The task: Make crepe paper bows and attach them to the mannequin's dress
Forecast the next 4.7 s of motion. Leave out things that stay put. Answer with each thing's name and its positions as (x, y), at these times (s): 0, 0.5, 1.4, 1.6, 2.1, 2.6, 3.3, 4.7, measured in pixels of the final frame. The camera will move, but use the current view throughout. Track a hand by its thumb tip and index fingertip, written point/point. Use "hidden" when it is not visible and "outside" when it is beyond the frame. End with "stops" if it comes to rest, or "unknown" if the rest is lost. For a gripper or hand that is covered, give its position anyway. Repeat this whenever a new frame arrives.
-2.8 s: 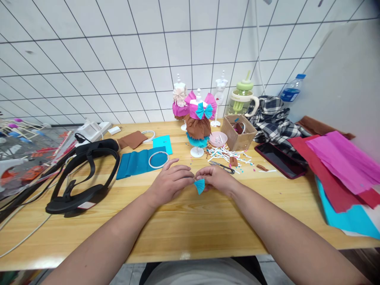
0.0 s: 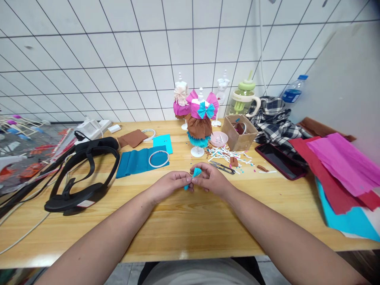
small turquoise crepe paper bow: (193, 177) (192, 179) (191, 179) (190, 181) (189, 181) (188, 180) (185, 180) (188, 167)
black thread snips: (222, 167) (222, 167) (222, 167) (222, 167) (222, 167) (222, 167) (222, 167) (192, 171)
left hand: (193, 179)/(193, 188) (191, 178)/(190, 189) (188, 181)/(188, 183) (189, 182)/(188, 184) (191, 186)/(194, 174) (192, 181)/(194, 181) (194, 180)/(194, 181) (188, 169)/(188, 171)
right hand: (191, 180)/(191, 172) (193, 179)/(192, 168) (193, 188)/(190, 165) (194, 181)/(192, 178) (199, 177)/(193, 175) (196, 178)/(192, 178) (196, 178)/(191, 180) (194, 173)/(194, 179)

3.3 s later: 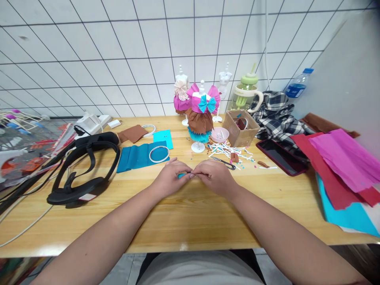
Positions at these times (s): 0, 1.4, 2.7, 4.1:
small turquoise crepe paper bow: (185, 175) (188, 162) (190, 164) (190, 166)
black thread snips: (224, 163) (192, 166) hidden hidden
left hand: (193, 175)/(194, 175) (188, 164)/(188, 166) (191, 165)/(190, 166) (191, 166)/(191, 168)
right hand: (196, 173)/(191, 175) (194, 168)/(194, 174) (195, 165)/(195, 173) (193, 168)/(195, 174)

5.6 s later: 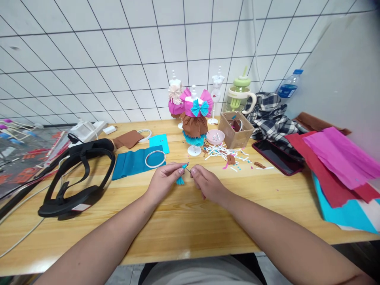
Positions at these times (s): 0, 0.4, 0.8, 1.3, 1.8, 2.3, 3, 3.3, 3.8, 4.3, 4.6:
small turquoise crepe paper bow: (182, 173) (183, 174) (183, 175) (184, 175) (181, 174) (177, 164) (185, 171) (182, 175) (179, 177) (182, 164) (186, 166)
black thread snips: hidden hidden hidden hidden (195, 162) (188, 169) (197, 169) (197, 169) (197, 172) (195, 164) hidden
left hand: (185, 170)/(187, 164) (187, 172)/(187, 164) (189, 172)/(186, 172) (188, 173)/(186, 171) (184, 167)/(182, 165) (182, 166)/(176, 163) (186, 173)/(191, 169) (187, 176)/(191, 174) (188, 176)/(190, 175) (182, 166)/(182, 169) (185, 167)/(185, 170)
right hand: (192, 170)/(193, 179) (192, 170)/(193, 180) (192, 170)/(194, 179) (191, 171)/(193, 181) (194, 166)/(192, 169) (187, 175)/(186, 166) (192, 170)/(191, 170) (191, 172)/(189, 172) (190, 175)/(189, 173) (195, 168)/(194, 173) (188, 175)/(188, 180)

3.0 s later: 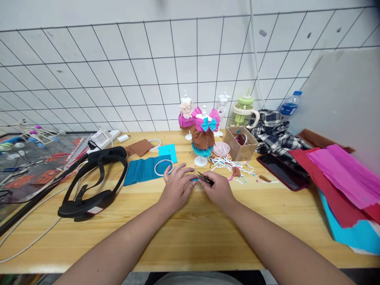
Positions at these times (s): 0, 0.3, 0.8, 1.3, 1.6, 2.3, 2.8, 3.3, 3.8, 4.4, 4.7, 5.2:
small turquoise crepe paper bow: (194, 180) (190, 184) (187, 186) (190, 174) (194, 175) (194, 177) (195, 176) (197, 177) (196, 177) (194, 181) (186, 176) (196, 184)
black thread snips: (205, 179) (207, 175) (205, 176) (206, 170) hidden hidden hidden hidden hidden (216, 172) (228, 176) (228, 176)
left hand: (194, 182)/(198, 179) (195, 185)/(198, 183) (195, 185)/(198, 184) (190, 175)/(190, 178) (193, 176)/(193, 179) (193, 178)/(193, 180) (194, 178)/(194, 180) (196, 179)/(196, 181) (195, 177)/(196, 183) (195, 179)/(196, 175) (190, 174)/(187, 172) (198, 183)/(196, 182)
right hand: (200, 180)/(198, 180) (199, 182)/(197, 181) (197, 184)/(196, 182) (203, 177)/(201, 182) (196, 184)/(196, 189) (197, 183)/(198, 191) (197, 183)/(200, 190) (197, 181)/(201, 190) (198, 180)/(201, 189) (212, 176)/(209, 170) (206, 182)/(200, 178) (198, 183)/(196, 179)

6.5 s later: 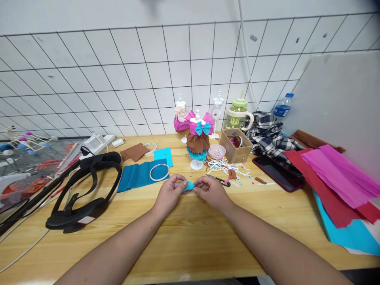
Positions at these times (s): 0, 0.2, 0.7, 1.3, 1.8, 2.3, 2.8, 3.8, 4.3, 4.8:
small turquoise crepe paper bow: (189, 186) (189, 186) (189, 186) (192, 179) (194, 190) stops
left hand: (189, 181)/(185, 183) (190, 182)/(185, 184) (195, 188)/(192, 186) (192, 185)/(190, 182) (195, 193)/(194, 193) (194, 195)/(191, 196) (195, 188)/(191, 189) (194, 188)/(187, 179) (197, 190)/(194, 188) (195, 193)/(194, 194)

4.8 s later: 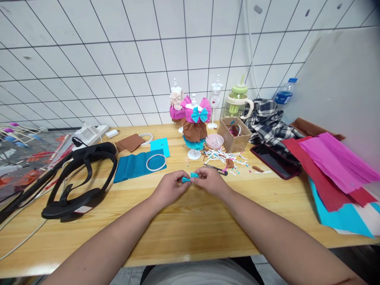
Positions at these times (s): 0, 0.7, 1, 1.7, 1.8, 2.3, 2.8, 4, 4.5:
small turquoise crepe paper bow: (190, 178) (190, 175) (189, 176) (183, 173) (183, 173) (188, 176) (192, 178) stops
thin white tape roll: (156, 162) (156, 162) (156, 162) (156, 162) (156, 162) (156, 162) (156, 162) (157, 159) (184, 166)
left hand: (191, 182)/(190, 183) (189, 178)/(189, 176) (185, 177)/(189, 170) (178, 171)/(180, 172) (178, 171)/(179, 172) (180, 172)/(184, 169) (191, 180)/(189, 182) (156, 164)/(155, 165) (184, 179)/(186, 178)
right hand: (190, 180)/(193, 180) (191, 179)/(192, 175) (193, 178)/(191, 175) (194, 177)/(190, 169) (200, 169)/(198, 156) (187, 180)/(191, 179) (191, 176)/(192, 174) (199, 173)/(197, 158) (192, 177)/(192, 160)

